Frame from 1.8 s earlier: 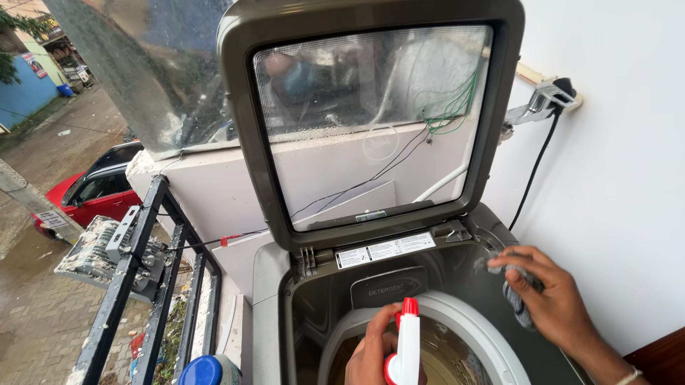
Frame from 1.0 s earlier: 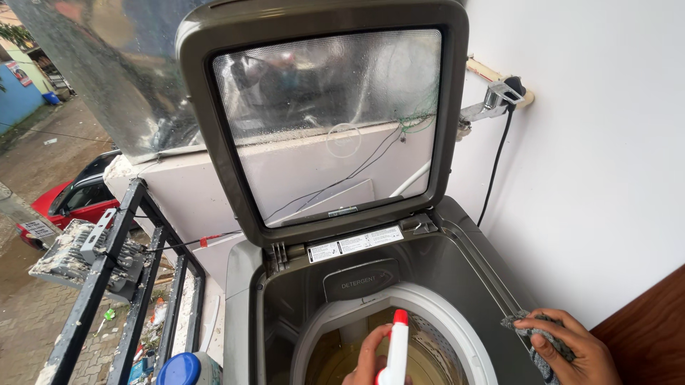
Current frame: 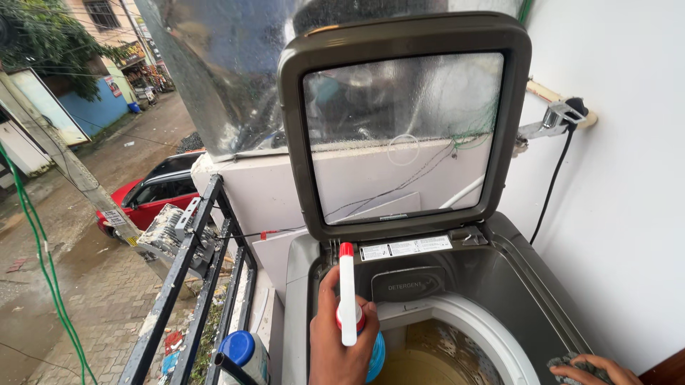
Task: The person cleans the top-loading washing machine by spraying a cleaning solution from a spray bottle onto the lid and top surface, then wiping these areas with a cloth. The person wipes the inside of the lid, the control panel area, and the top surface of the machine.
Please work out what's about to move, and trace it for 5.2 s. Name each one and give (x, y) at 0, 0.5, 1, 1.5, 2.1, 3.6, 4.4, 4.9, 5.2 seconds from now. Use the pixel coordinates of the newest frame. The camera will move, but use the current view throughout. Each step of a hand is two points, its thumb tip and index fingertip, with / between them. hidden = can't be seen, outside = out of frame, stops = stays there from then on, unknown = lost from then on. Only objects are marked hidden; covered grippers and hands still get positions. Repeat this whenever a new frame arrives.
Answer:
blue spray bottle with white and red trigger: (353, 321) (407, 284) (509, 341) outside outside (260, 343) (297, 260) (297, 268) (292, 271)
grey cloth: (569, 370) (588, 372) outside outside outside outside (364, 267) (370, 270) (355, 277)
left hand: (370, 310)/(340, 266) (424, 276)/(405, 231) (533, 351)/(519, 293) outside/(512, 368) (434, 362)/(412, 331) (282, 319)/(271, 328) (316, 254)/(313, 246) (314, 268)/(311, 263) (315, 268)/(298, 272)
right hand: (553, 376)/(547, 362) (558, 377)/(554, 364) outside outside/(606, 375) outside/(604, 381) (456, 373)/(439, 355) (359, 279)/(381, 248) (356, 281)/(381, 254) (350, 293)/(365, 262)

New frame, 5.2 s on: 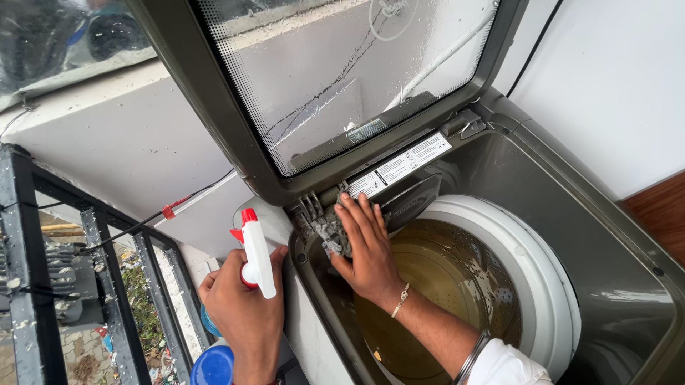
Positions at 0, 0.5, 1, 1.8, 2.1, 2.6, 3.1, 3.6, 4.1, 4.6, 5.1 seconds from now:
grey cloth: (334, 229) (329, 222) (345, 216) (418, 165) (451, 144) (374, 191) (329, 233) (334, 262) (341, 238) (425, 172) (509, 134)
left hand: (283, 250)/(260, 268) (276, 253)/(263, 250) (283, 253)/(264, 258) stops
right hand: (334, 249)/(340, 204) (315, 250)/(331, 202) (330, 234)/(340, 196) (409, 164)/(420, 145) (444, 147)/(470, 129) (359, 204)/(380, 172) (325, 258)/(326, 218) (340, 280)/(331, 234) (336, 261)/(336, 221) (407, 185)/(435, 153) (483, 144)/(504, 109)

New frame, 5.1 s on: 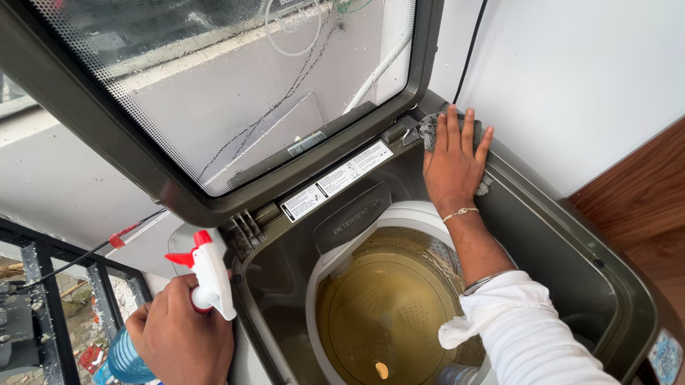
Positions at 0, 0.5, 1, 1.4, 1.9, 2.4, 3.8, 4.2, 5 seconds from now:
blue spray bottle with white and red trigger: (187, 310) (308, 317) (408, 277) (423, 284) (412, 267) (400, 266) (390, 254) (384, 250) (340, 226)
grey cloth: (449, 141) (439, 145) (454, 161) (445, 153) (454, 122) (439, 98) (494, 168) (443, 152) (354, 149)
left hand: (222, 282)/(198, 287) (359, 304)/(329, 302) (450, 278)/(432, 279) (458, 287)/(433, 291) (421, 270)/(425, 250) (421, 274)/(414, 256) (418, 250)/(403, 247) (410, 247)/(393, 251) (353, 210)/(346, 221)
right hand: (427, 153)/(442, 117) (435, 166)/(437, 129) (463, 191)/(450, 142) (436, 166)/(427, 136) (434, 124)/(450, 99) (433, 94)/(436, 99) (468, 182)/(457, 141) (424, 152)/(435, 123) (343, 157)/(352, 129)

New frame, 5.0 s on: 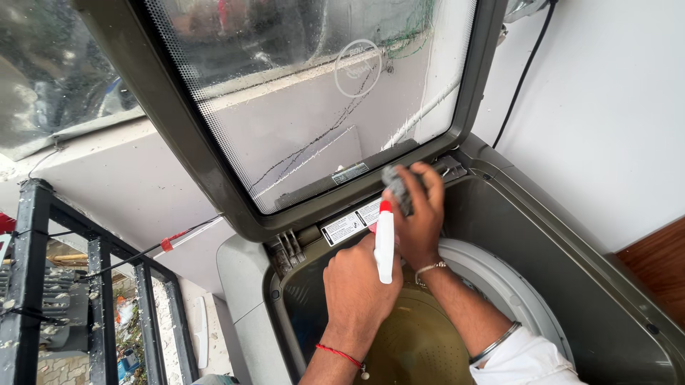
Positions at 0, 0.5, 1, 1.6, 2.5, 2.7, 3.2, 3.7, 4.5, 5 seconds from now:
blue spray bottle with white and red trigger: (380, 257) (317, 259) (290, 268) (288, 272) (291, 300) (289, 296) (298, 280) (339, 264) (356, 188) (351, 212)
grey cloth: (398, 186) (326, 172) (286, 174) (232, 102) (309, 195) (306, 199) (305, 153) (416, 119) (416, 121) (445, 107)
left hand: (394, 243)/(385, 253) (320, 223)/(327, 230) (273, 238)/(204, 220) (272, 241)/(202, 222) (296, 252)/(293, 237) (290, 252)/(268, 227) (305, 236)/(285, 212) (355, 229)/(343, 206) (379, 172)/(366, 171) (366, 193)/(356, 173)
right hand: (387, 192)/(399, 167) (320, 196)/(327, 148) (278, 221)/(257, 212) (223, 138)/(198, 116) (294, 228)/(281, 216) (295, 228)/(282, 217) (292, 184)/(280, 165) (414, 115)/(429, 103) (395, 134)/(432, 105) (426, 116)/(459, 95)

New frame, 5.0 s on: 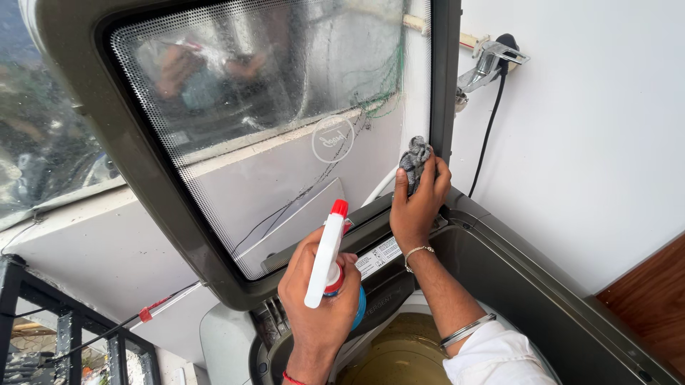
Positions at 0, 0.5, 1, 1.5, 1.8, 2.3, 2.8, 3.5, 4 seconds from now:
blue spray bottle with white and red trigger: (334, 278) (280, 292) (263, 296) (261, 298) (263, 301) (261, 299) stops
grey cloth: (416, 163) (335, 180) (287, 213) (249, 183) (230, 182) (164, 86) (142, 79) (247, 31) (147, 72)
left hand: (347, 257)/(336, 239) (277, 270)/(216, 240) (241, 270)/(171, 252) (236, 273)/(172, 253) (236, 275)/(197, 252) (235, 279)/(179, 254) (238, 281)/(177, 256) (236, 276)/(218, 267) (235, 279)/(212, 266)
right hand: (399, 172)/(428, 151) (322, 199)/(339, 163) (274, 253)/(256, 236) (238, 227)/(217, 211) (230, 228)/(211, 227) (157, 134)/(123, 108) (116, 112)/(91, 70) (226, 40)/(232, 2) (117, 108)/(90, 66)

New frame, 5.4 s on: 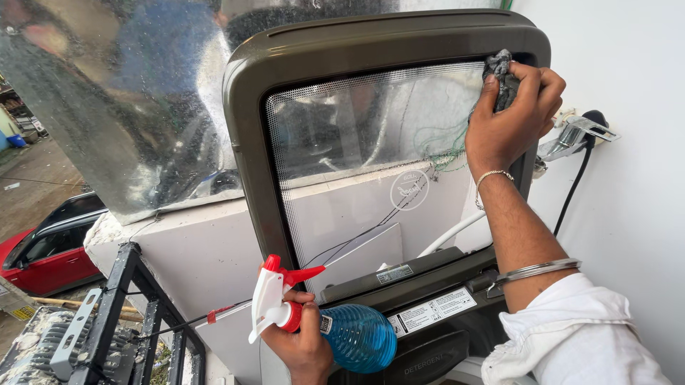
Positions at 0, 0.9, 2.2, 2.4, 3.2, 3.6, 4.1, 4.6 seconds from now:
grey cloth: (501, 81) (425, 156) (486, 226) (480, 234) (464, 198) (405, 178) (343, 268) (330, 200)
left hand: (309, 302)/(286, 283) (306, 302)/(295, 295) (301, 302)/(282, 293) (302, 302)/(287, 291) (307, 300)/(285, 287) (304, 302)/(284, 286) (306, 304)/(290, 289) (306, 306)/(293, 293)
right hand: (491, 81)/(507, 70) (408, 176)/(404, 156) (471, 238)/(480, 215) (460, 246)/(484, 224) (456, 206)/(477, 186) (385, 194)/(392, 170) (340, 294)/(327, 292) (318, 223)/(309, 212)

